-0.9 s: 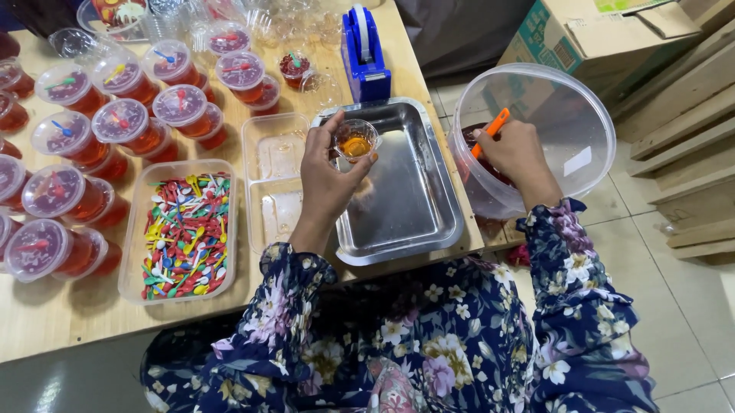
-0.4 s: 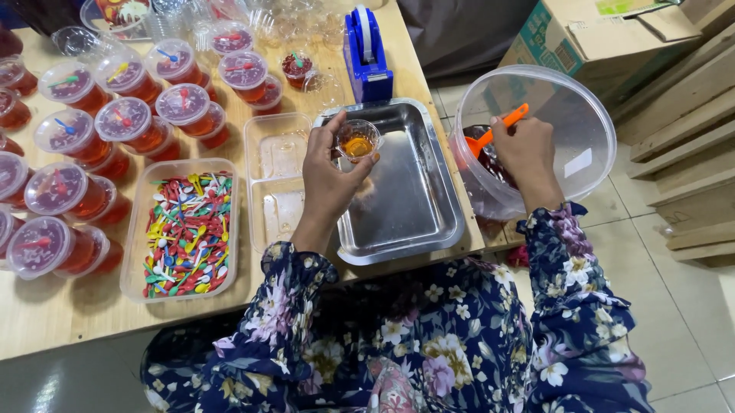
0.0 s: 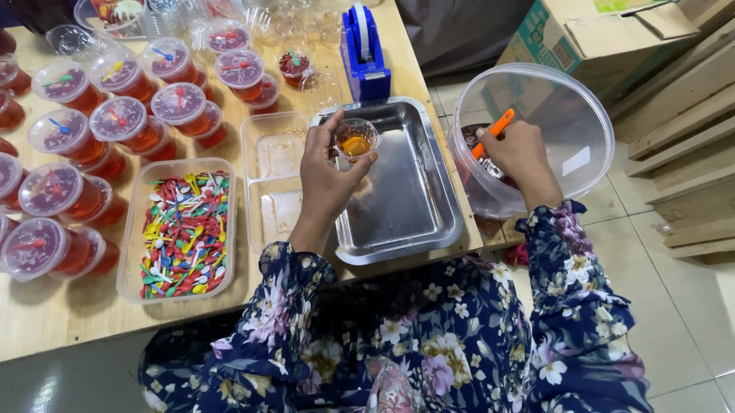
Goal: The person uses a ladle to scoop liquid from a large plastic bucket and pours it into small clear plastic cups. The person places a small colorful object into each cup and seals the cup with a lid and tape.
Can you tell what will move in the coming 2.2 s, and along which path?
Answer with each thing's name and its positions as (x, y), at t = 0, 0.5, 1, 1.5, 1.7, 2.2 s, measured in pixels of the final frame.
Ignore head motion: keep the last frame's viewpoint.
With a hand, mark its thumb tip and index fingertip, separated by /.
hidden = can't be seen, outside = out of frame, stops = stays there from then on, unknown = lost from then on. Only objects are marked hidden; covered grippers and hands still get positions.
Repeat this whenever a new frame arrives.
orange plastic ladle: (489, 137) (494, 131) (509, 119) (549, 116) (561, 114) (532, 92)
right hand: (483, 137)/(483, 153) (496, 119)/(502, 138) (515, 105)/(508, 122) (588, 90)/(562, 107) (607, 92)/(580, 104) (577, 65)/(553, 77)

